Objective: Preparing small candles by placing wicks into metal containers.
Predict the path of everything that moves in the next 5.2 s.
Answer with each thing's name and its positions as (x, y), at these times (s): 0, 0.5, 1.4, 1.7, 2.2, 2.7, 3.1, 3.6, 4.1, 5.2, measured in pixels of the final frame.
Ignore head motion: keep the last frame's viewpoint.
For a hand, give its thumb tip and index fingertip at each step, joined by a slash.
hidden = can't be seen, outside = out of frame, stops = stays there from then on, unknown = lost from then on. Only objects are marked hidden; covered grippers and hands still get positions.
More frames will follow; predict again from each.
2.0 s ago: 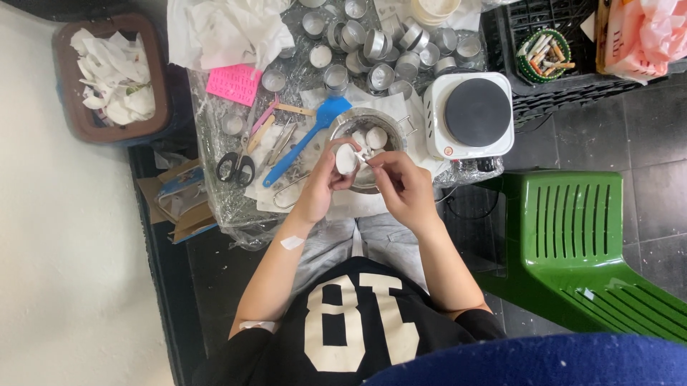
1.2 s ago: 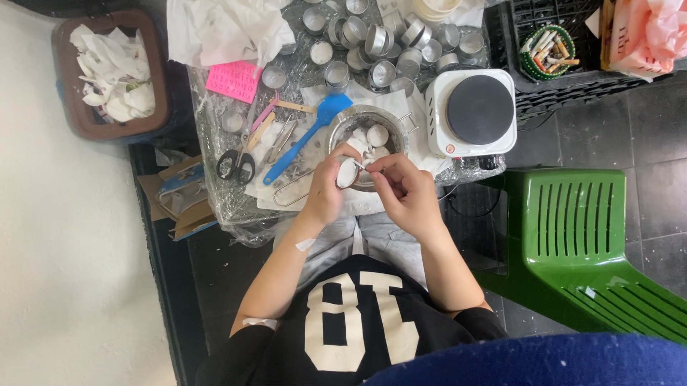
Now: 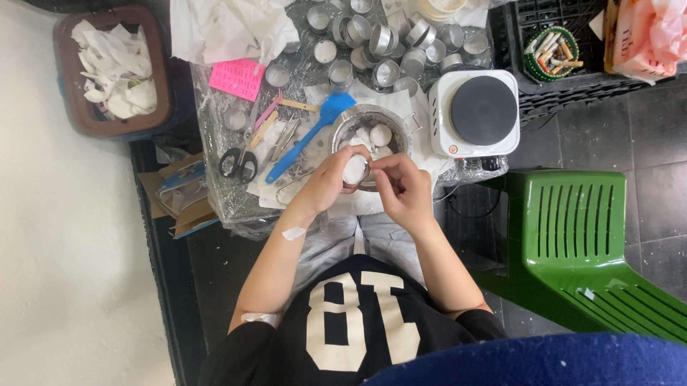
white tealight candle in metal cup: (354, 169) (357, 169) (360, 151) (362, 151) (347, 155) (361, 165) (362, 161) (367, 169) (373, 174) (371, 173)
small thin metal tool: (370, 164) (372, 163) (371, 159) (373, 159) (387, 154) (390, 146) (389, 155) (384, 156) (381, 161) (380, 171)
left hand: (348, 149)/(368, 165) (348, 147)/(369, 163) (365, 152)/(362, 134) (368, 151)/(363, 133) (336, 154)/(349, 138) (381, 183)/(361, 147) (378, 176)/(358, 144) (374, 179)/(362, 157) (375, 185)/(366, 165) (374, 181)/(366, 165)
right hand: (376, 171)/(377, 166) (375, 171)/(376, 167) (376, 169)/(374, 166) (381, 166)/(376, 165) (392, 161)/(385, 148) (396, 158)/(391, 141) (395, 156)/(395, 146) (385, 155)/(392, 156) (384, 159)/(392, 163) (381, 180)/(385, 169)

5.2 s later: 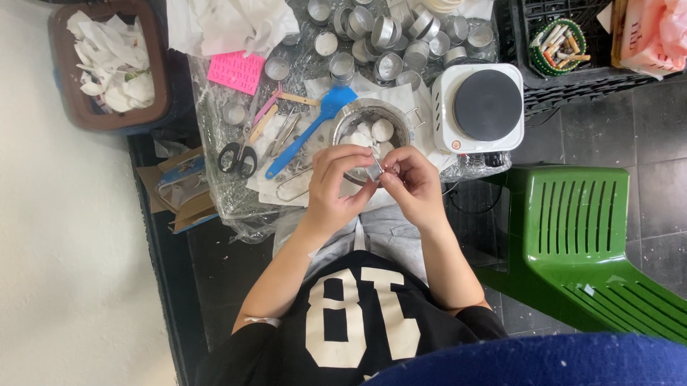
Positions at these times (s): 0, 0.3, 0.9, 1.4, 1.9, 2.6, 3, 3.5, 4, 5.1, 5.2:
white tealight candle in metal cup: (372, 169) (372, 162) (368, 160) (368, 163) (369, 162) (371, 164) (376, 152) (363, 140) (358, 148) (366, 158) (364, 158)
small thin metal tool: (381, 167) (393, 159) (385, 157) (382, 160) (380, 162) (381, 163) (390, 154) (392, 150) stops
left hand: (375, 178)/(367, 162) (376, 181)/(366, 143) (353, 160)/(369, 129) (356, 165)/(374, 138) (360, 166)/(374, 134) (362, 165)/(377, 133) (363, 151)/(380, 125) (349, 141)/(364, 120) (346, 155)/(359, 127) (363, 174)/(366, 142) (361, 173)/(364, 142)
right hand: (382, 176)/(386, 165) (397, 165)/(395, 160) (394, 162)/(397, 156) (387, 162)/(388, 157) (383, 167)/(383, 161) (386, 168)/(387, 163) (397, 158)/(398, 154) (384, 144)/(397, 159) (386, 145)/(402, 163) (382, 150)/(384, 146) (387, 149)/(387, 144)

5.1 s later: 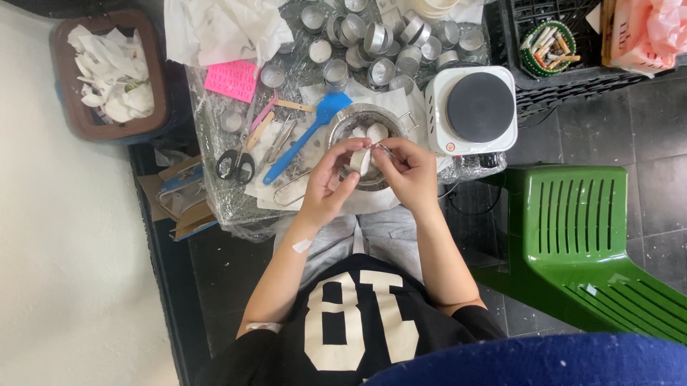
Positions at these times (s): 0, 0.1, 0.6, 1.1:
left hand: (357, 176)/(360, 145) (356, 175)/(357, 145) (343, 172)/(340, 146) (363, 187)/(339, 158)

